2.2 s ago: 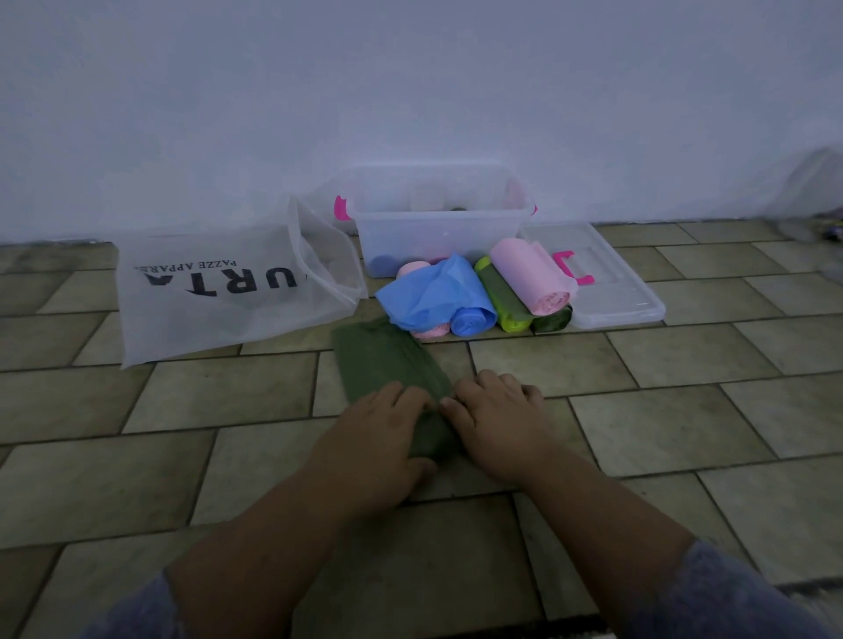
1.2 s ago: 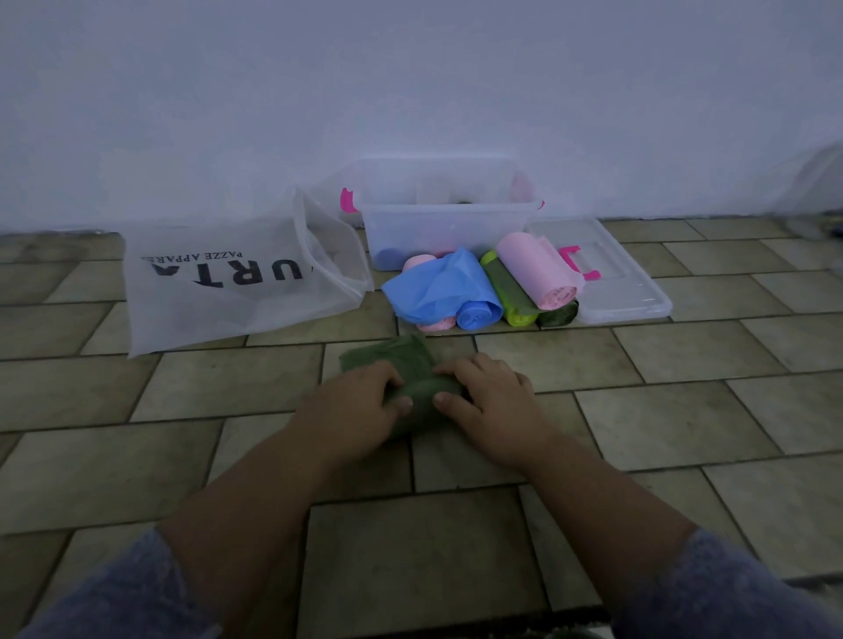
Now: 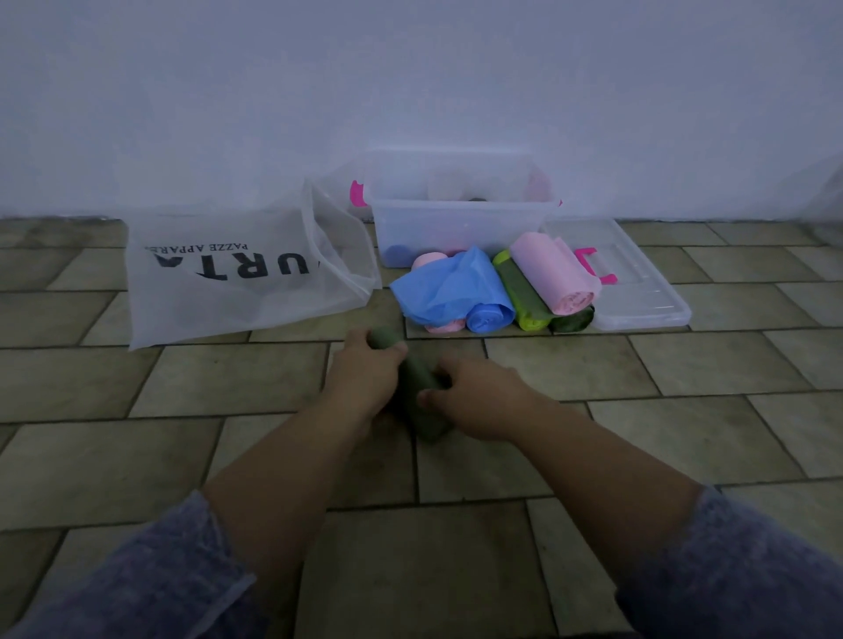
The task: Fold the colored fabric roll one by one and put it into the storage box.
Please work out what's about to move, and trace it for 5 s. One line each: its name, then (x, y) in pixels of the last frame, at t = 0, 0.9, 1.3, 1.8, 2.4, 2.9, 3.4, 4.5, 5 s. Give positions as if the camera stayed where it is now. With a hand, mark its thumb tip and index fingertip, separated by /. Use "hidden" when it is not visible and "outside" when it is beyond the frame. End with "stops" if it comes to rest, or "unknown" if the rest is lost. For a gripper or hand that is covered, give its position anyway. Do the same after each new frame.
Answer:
dark green fabric roll: (411, 385) (513, 184) hidden hidden hidden hidden hidden hidden hidden
pink fabric roll: (553, 273) (553, 273) (553, 273) (553, 273) (553, 273) (542, 258) (469, 271) (418, 397) (409, 394)
left hand: (399, 339)/(361, 325) (420, 195)/(371, 172) (417, 197)/(373, 174) (419, 194)/(370, 170) (420, 193)/(370, 168) (404, 376)/(373, 341) (395, 369)/(365, 326) (399, 356)/(368, 359) (404, 350)/(393, 323)
right hand: (414, 394)/(434, 387) (509, 174)/(513, 178) unknown

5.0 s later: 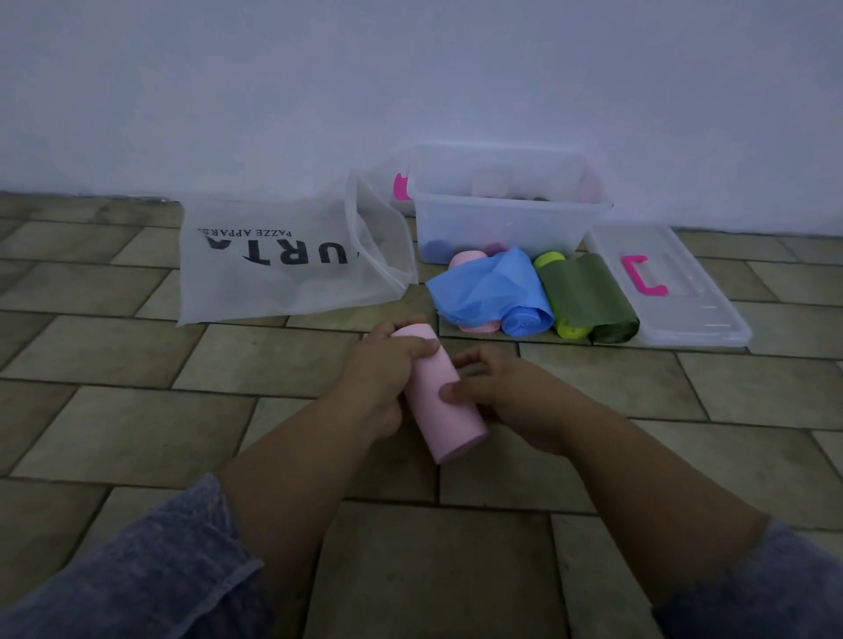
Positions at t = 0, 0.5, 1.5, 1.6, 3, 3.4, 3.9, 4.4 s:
pink fabric roll: (437, 393) (535, 159) (439, 188) stops
blue fabric roll: (498, 291) (498, 291) (498, 291) (498, 291) (431, 316) (424, 370) (416, 383) (417, 403)
left hand: (435, 348)/(426, 320) (440, 167)/(408, 160) (435, 246)/(416, 229) (427, 320)/(406, 303) (416, 263)/(439, 292) (393, 331)/(404, 331) (448, 295)/(437, 301) (428, 338)/(419, 333)
right hand: (437, 393)/(441, 369) (550, 162)/(534, 166) (537, 179)/(533, 182) (542, 241)/(548, 236) (465, 342)/(455, 307) (477, 411)/(444, 352) (374, 427)/(422, 360) (378, 465)/(420, 402)

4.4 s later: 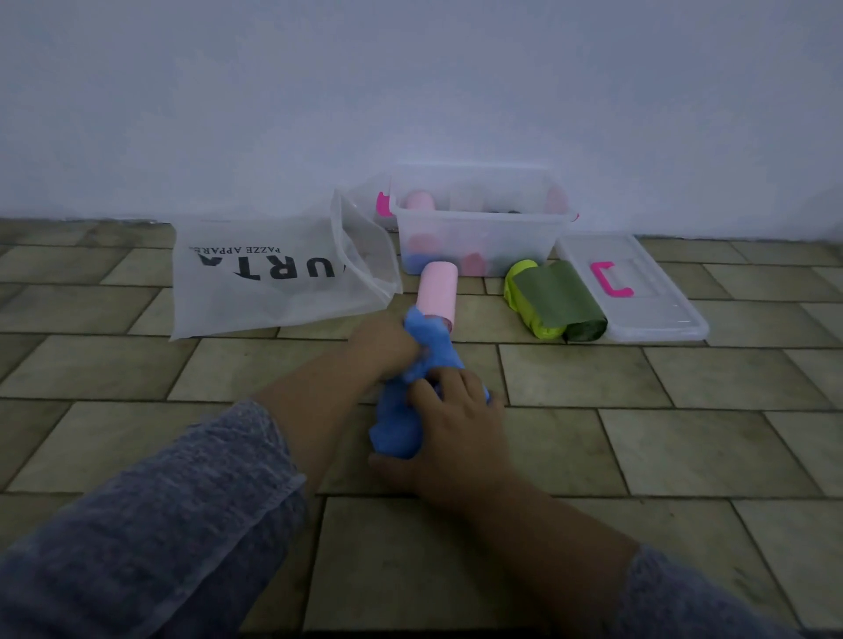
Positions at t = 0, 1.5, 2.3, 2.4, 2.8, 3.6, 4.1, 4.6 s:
blue fabric roll: (406, 402) (410, 409) (433, 392) (437, 398) (436, 395) (433, 376) (427, 369) (449, 300)
left hand: (414, 342)/(405, 339) (453, 343)/(431, 360) (444, 418)/(429, 383) (440, 414)/(427, 381) (430, 401)/(415, 375) (427, 393)/(411, 360) (416, 338)/(380, 318) (425, 255)/(415, 229)
right hand: (371, 458)/(408, 399) (389, 448)/(419, 387) (444, 392)/(431, 382) (455, 390)/(436, 380) (449, 379)/(450, 378) (454, 372)/(458, 349) (427, 372)/(446, 365) (454, 302)/(461, 291)

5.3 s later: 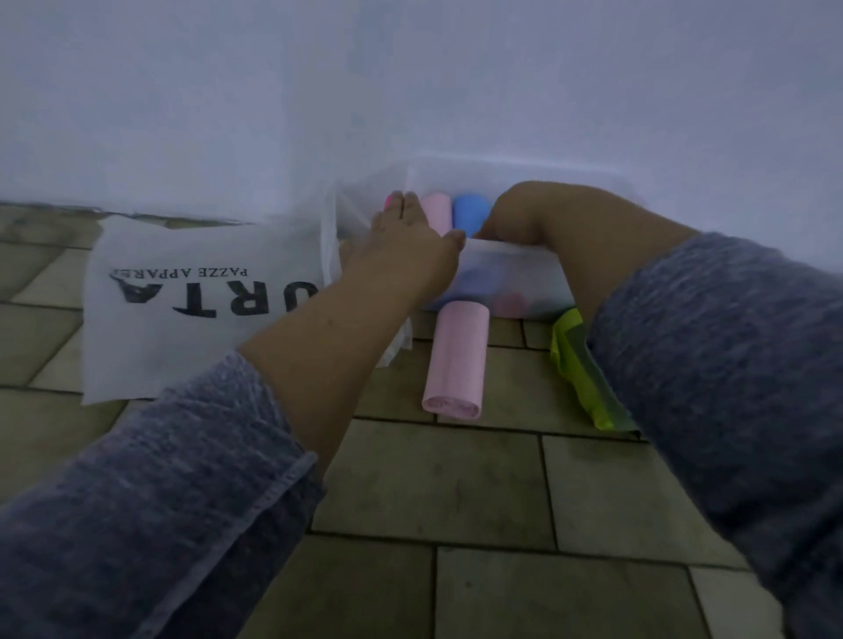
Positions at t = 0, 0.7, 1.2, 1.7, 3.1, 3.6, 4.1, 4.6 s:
pink fabric roll: (457, 360) (473, 346) (486, 335) (550, 172) (512, 222) (532, 229) stops

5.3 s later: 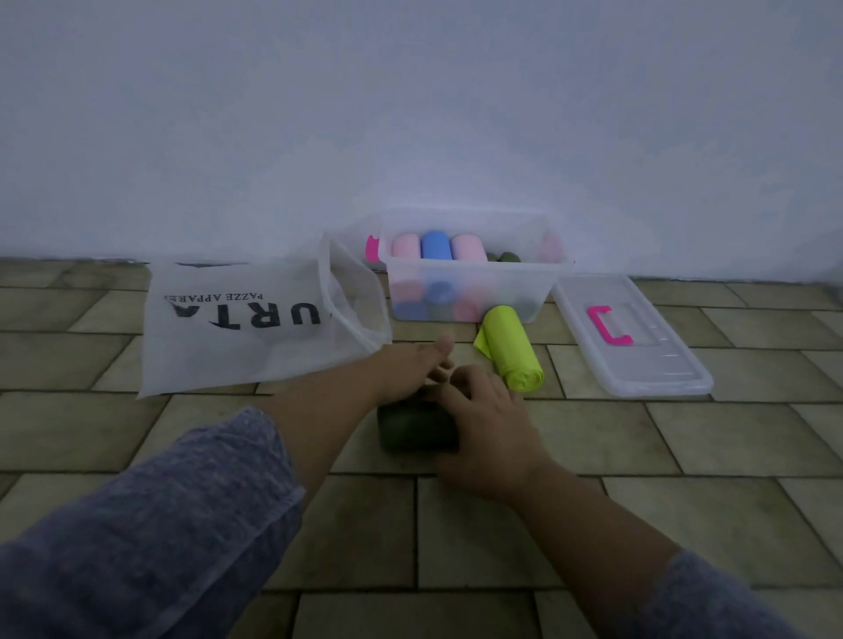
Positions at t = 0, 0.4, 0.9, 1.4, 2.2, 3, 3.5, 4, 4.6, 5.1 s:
dark green fabric roll: (419, 426) (410, 412) (426, 421) (444, 408) (448, 407) (492, 280) (489, 247) (497, 247) stops
lime green fabric roll: (511, 348) (511, 348) (511, 348) (511, 348) (511, 348) (511, 348) (511, 348) (511, 348) (458, 336) (470, 353)
left hand: (455, 335)/(457, 370) (450, 335)/(444, 367) (456, 353)/(443, 382) (436, 428)/(437, 397) (436, 379)/(409, 375) (450, 235)/(425, 219) (431, 252)/(389, 219) (445, 275)/(422, 235) (483, 335)/(470, 338) (446, 294)/(445, 302)
right hand: (429, 457)/(423, 385) (382, 427)/(420, 378) (393, 451)/(424, 393) (447, 433)/(449, 399) (451, 425)/(452, 392) (495, 279)/(500, 265) (482, 255)/(502, 254) (521, 238)/(522, 235) (453, 368)/(473, 347) (462, 361)/(471, 339)

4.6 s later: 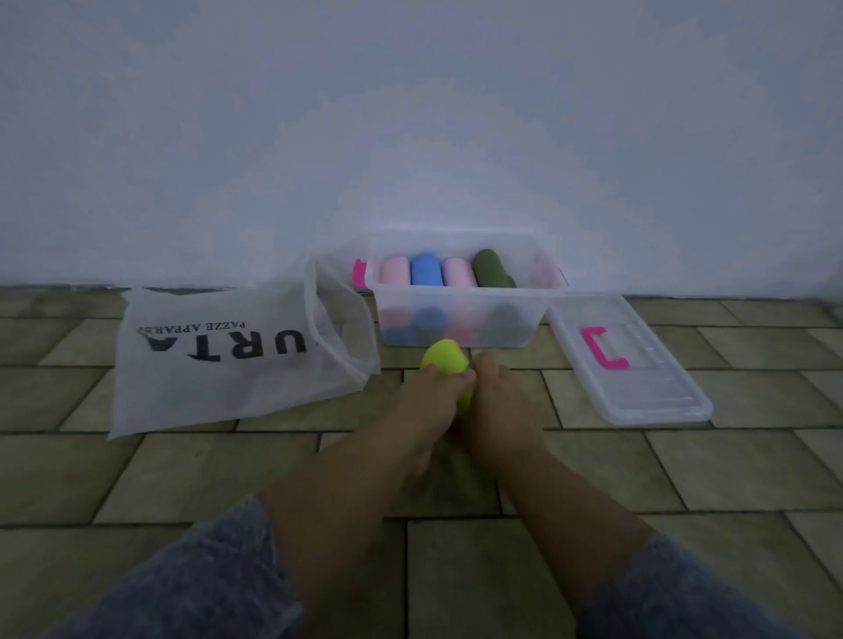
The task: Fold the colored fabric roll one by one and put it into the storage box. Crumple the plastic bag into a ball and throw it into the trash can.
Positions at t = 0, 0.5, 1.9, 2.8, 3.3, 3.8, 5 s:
lime green fabric roll: (449, 369) (461, 389) (504, 260) (518, 275) stops
white printed plastic bag: (241, 352) (241, 352) (241, 352) (235, 350) (339, 451) (388, 414) (461, 437)
left hand: (475, 367)/(462, 368) (436, 323)/(435, 331) (444, 281)/(414, 254) (313, 368)/(295, 342) (447, 494)/(415, 423) (360, 372)/(333, 366) (407, 476)/(390, 463)
right hand: (444, 401)/(465, 378) (453, 397)/(462, 373) (510, 271)/(514, 274) (355, 423)/(352, 357) (432, 454)/(480, 412) (446, 467)/(428, 415) (463, 473)/(447, 428)

